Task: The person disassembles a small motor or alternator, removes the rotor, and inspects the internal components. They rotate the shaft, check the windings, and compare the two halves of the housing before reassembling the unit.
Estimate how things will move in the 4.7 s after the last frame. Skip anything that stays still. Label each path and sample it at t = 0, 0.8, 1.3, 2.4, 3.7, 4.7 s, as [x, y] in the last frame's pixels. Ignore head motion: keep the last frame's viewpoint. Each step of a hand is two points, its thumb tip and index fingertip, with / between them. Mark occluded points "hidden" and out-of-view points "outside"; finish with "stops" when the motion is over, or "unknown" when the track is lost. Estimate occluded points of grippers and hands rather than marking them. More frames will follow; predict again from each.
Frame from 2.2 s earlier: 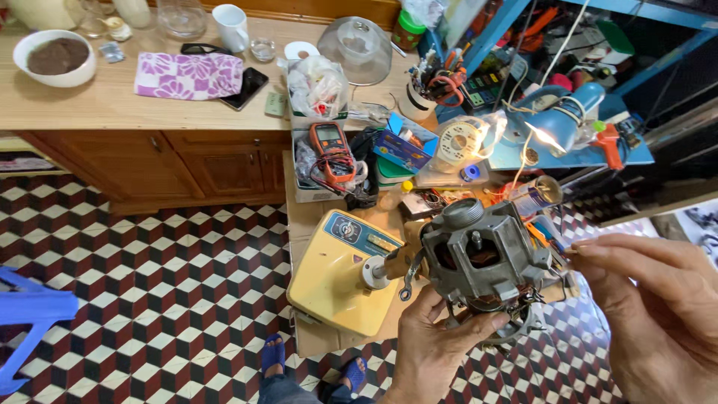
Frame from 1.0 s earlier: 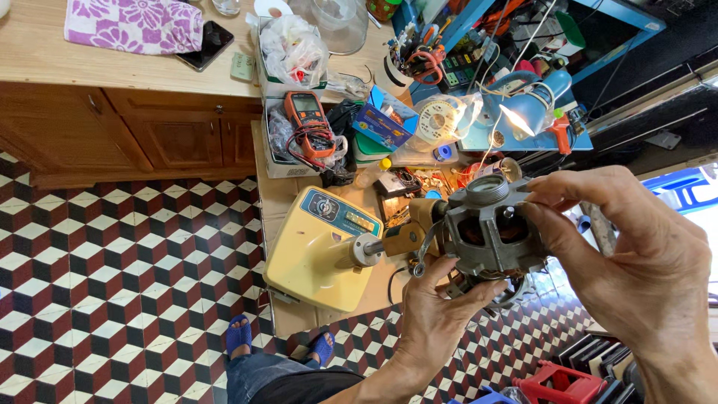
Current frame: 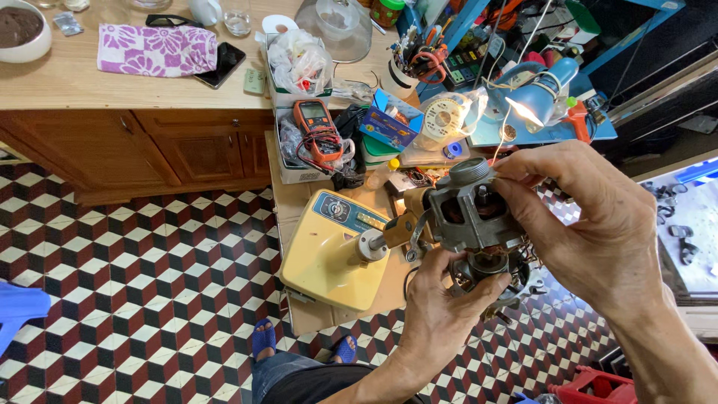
grey metal motor housing with copper windings: [471, 210] [456, 208] stops
motor end cover with rotor and black capacitor: [494, 277] [480, 277] [477, 271] [492, 277] [505, 280] [502, 289]
left hand: [504, 284]/[475, 250] [489, 276]/[460, 252] [481, 274]/[464, 248] [498, 279]/[465, 254] [512, 277]/[473, 252] [508, 285]/[471, 256]
right hand: [505, 194]/[511, 171] [481, 189]/[490, 170] [483, 190]/[482, 166] [482, 187]/[485, 165] [487, 197]/[477, 178] [484, 192]/[475, 174]

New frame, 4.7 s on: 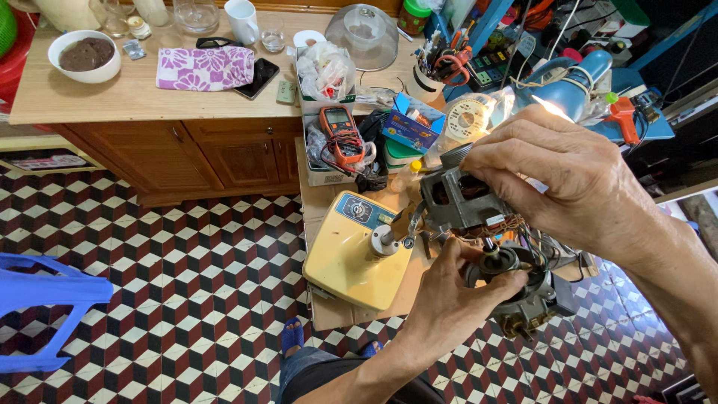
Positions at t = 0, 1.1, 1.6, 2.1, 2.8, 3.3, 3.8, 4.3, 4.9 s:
grey metal motor housing with copper windings: [464, 196] [460, 195] [464, 192] [496, 187] [519, 200] [537, 212] [527, 223] [511, 213] [525, 207]
motor end cover with rotor and black capacitor: [516, 286] [508, 288] [504, 284] [519, 283] [542, 283] [549, 281] [539, 285] [547, 275] [556, 266]
left hand: [519, 280]/[485, 253] [512, 279]/[477, 253] [512, 278]/[471, 253] [529, 281]/[486, 241] [554, 289]/[517, 270] [555, 266]/[518, 238] [556, 270]/[525, 237] [552, 266]/[532, 233] [556, 253]/[535, 224]
right hand: [484, 180]/[473, 161] [483, 189]/[464, 171] [483, 180]/[461, 154] [513, 166]/[506, 143] [548, 172]/[551, 163] [586, 191]/[595, 186] [560, 202]/[557, 185] [524, 187]/[519, 162] [490, 197]/[486, 192]

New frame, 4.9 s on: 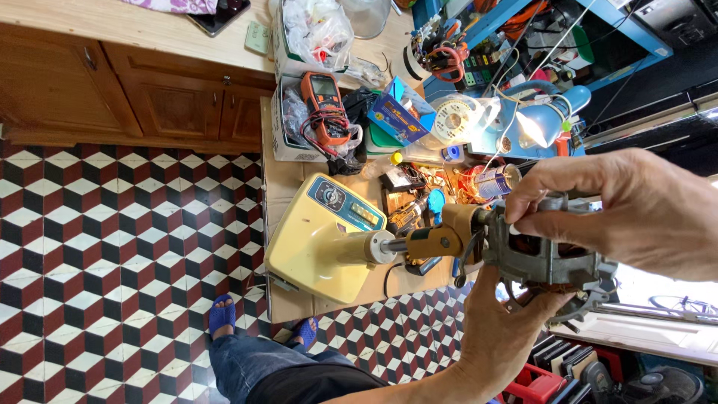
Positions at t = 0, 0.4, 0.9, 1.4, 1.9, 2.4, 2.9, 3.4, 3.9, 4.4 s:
right hand: [521, 235]/[515, 227] [511, 220]/[510, 214] [521, 224]/[512, 217] [525, 230]/[519, 221] [521, 228]/[519, 221] [522, 222]/[523, 217] [509, 227]/[518, 217] [514, 226]/[526, 211] [520, 226]/[530, 205] [523, 226]/[546, 211]

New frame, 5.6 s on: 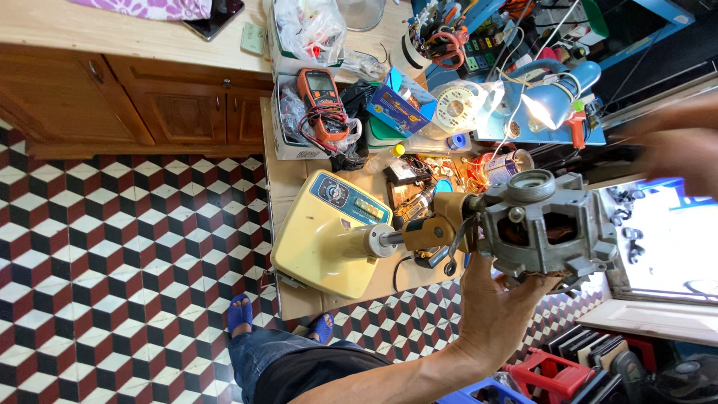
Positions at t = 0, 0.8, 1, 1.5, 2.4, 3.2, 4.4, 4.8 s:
grey metal motor housing with copper windings: [542, 228] [495, 227] [485, 219] [485, 222] [508, 217] [520, 223] [552, 229] [555, 229]
motor end cover with rotor and black capacitor: [555, 282] [547, 278] [542, 272] [545, 266] [552, 261] [555, 268] [566, 283] [564, 282]
left hand: [561, 273]/[537, 240] [538, 279]/[512, 249] [528, 270]/[500, 258] [524, 276]/[503, 255] [540, 275]/[514, 244] [453, 222]/[451, 209] [503, 227]/[509, 210] [507, 237]/[515, 217]
right hand: [552, 157]/[565, 137] [517, 309]/[586, 286] [491, 296]/[569, 280] [487, 274]/[536, 269] [513, 262]/[544, 255] [501, 261]/[548, 247] [516, 268]/[560, 243] [517, 264]/[560, 249]

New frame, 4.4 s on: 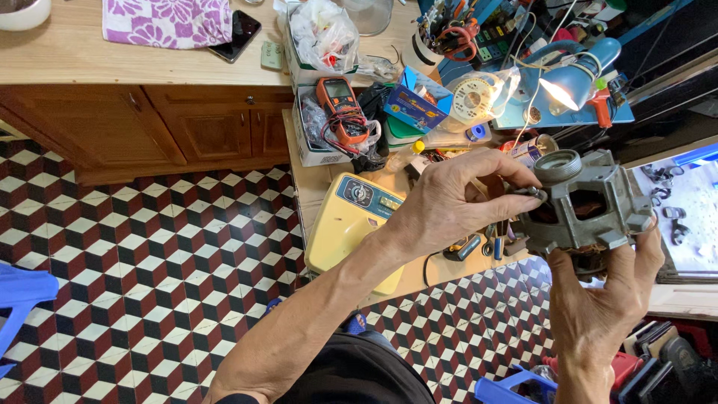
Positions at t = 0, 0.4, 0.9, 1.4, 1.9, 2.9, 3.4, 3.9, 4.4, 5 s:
grey metal motor housing with copper windings: [580, 204] [584, 205] [586, 206] [582, 211] [570, 211] [471, 223] [466, 228] [461, 235] [458, 233] [482, 239]
motor end cover with rotor and black capacitor: [600, 258] [598, 258] [596, 260] [593, 261] [594, 250] [523, 244] [514, 251] [511, 255] [512, 245] [528, 250]
left hand: [529, 206]/[533, 189] [534, 215]/[540, 195] [544, 213]/[538, 190] [540, 220]/[535, 196] [533, 219]/[530, 198] [442, 238]/[444, 215] [441, 249]/[442, 220] [427, 248]/[433, 224] [423, 253]/[432, 230] [446, 253]/[452, 230]
right hand: [547, 248]/[591, 218] [547, 244]/[591, 225] [549, 243]/[597, 223] [550, 251]/[596, 227] [552, 238]/[588, 226] [479, 265]/[523, 243] [478, 269]/[517, 246] [473, 278]/[512, 254] [479, 270]/[516, 247] [495, 270]/[529, 247]

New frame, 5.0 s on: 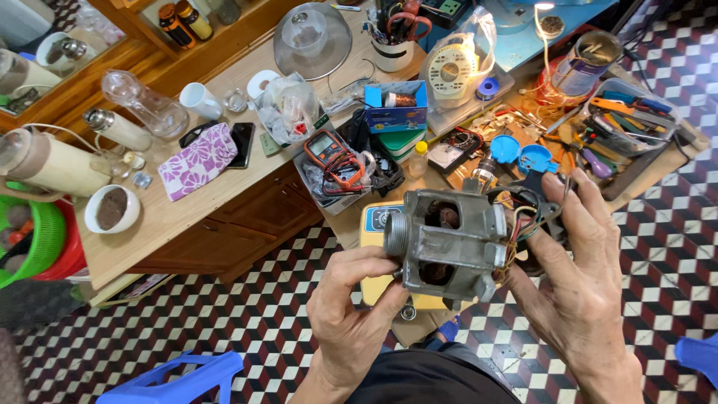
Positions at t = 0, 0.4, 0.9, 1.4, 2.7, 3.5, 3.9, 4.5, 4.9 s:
grey metal motor housing with copper windings: [449, 244] [518, 225] [581, 219] [590, 198] [564, 212] [492, 254] [484, 253] [468, 231] [451, 245]
motor end cover with rotor and black capacitor: [530, 224] [605, 221] [650, 277] [657, 269] [673, 289] [624, 321] [615, 320] [586, 247] [577, 264]
left hand: [406, 281]/[385, 264] [458, 265]/[429, 243] [500, 253]/[472, 214] [494, 224]/[492, 193] [482, 231]/[480, 194] [436, 262]/[429, 206] [428, 262]/[428, 213] [418, 174]/[465, 186] [452, 159]/[513, 175]
right hand: [502, 262]/[521, 225] [555, 264]/[568, 226] [588, 273]/[635, 228] [584, 269]/[663, 224] [606, 293]/[685, 247] [568, 346]/[635, 303] [561, 348]/[632, 315] [608, 266]/[619, 261] [587, 298]/[600, 290]

